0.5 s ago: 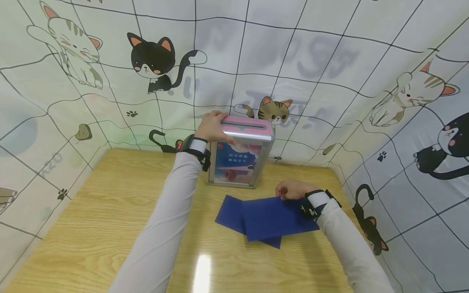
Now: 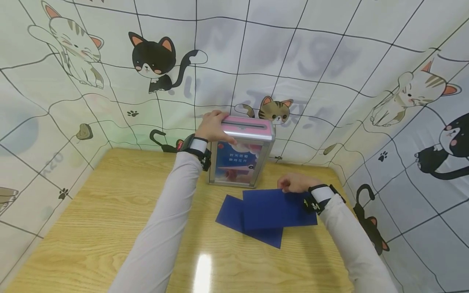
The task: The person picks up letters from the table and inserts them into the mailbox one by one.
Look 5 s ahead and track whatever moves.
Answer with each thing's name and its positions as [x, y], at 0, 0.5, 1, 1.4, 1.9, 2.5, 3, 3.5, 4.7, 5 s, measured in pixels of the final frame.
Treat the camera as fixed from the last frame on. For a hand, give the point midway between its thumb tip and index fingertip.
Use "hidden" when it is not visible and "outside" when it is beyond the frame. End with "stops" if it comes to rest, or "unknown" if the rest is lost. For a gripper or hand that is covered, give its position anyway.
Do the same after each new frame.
dark blue envelope: [279, 208] [277, 201] [274, 190] [271, 179] [267, 169] [269, 156] [270, 148] [272, 141] [280, 116] [281, 109]
right hand: [286, 192] [285, 185] [287, 176] [290, 173] [288, 170] [284, 162] [285, 158] [285, 147] [291, 127] [291, 119]

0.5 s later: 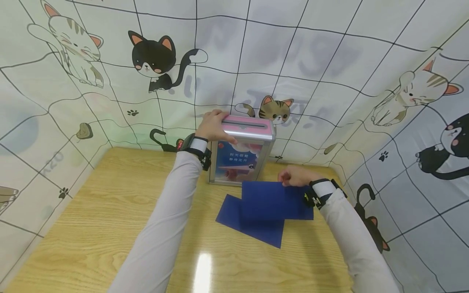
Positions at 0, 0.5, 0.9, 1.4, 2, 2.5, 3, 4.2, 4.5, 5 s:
dark blue envelope: [277, 201] [275, 190] [271, 178] [268, 168] [270, 156] [270, 148] [273, 140] [280, 116] [281, 108] [279, 94]
right hand: [286, 185] [288, 176] [290, 172] [289, 170] [284, 161] [286, 157] [285, 147] [291, 126] [292, 119] [291, 105]

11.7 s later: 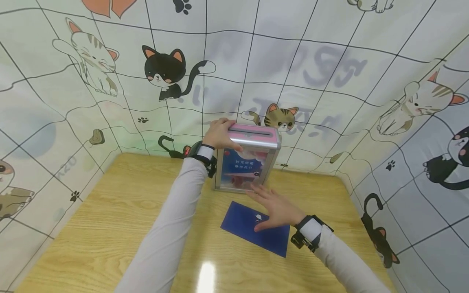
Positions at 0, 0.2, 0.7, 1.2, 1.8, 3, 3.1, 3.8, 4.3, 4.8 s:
right hand: [253, 210] [253, 214] [254, 219] [254, 224] [252, 228] [253, 225] [255, 223] [262, 216] [267, 215] [267, 215]

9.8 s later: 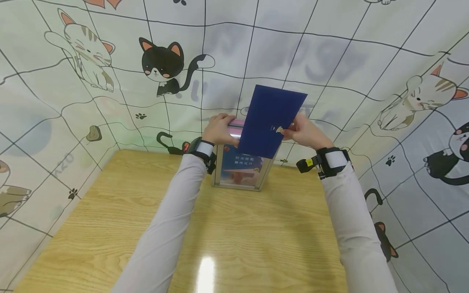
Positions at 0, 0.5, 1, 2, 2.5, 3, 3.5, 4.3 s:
dark blue envelope: [268, 122] [271, 113] [274, 100] [262, 94] [259, 100] [255, 113] hidden hidden
right hand: [284, 122] [286, 111] [288, 99] [277, 91] [274, 99] [271, 109] [271, 118] [278, 123]

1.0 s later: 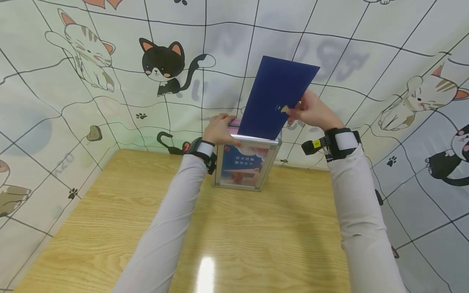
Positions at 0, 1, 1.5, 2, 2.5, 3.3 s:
dark blue envelope: [274, 99] [263, 94] [260, 100] [255, 113] hidden hidden
right hand: [288, 99] [277, 91] [275, 99] [271, 109] [271, 117] [279, 123]

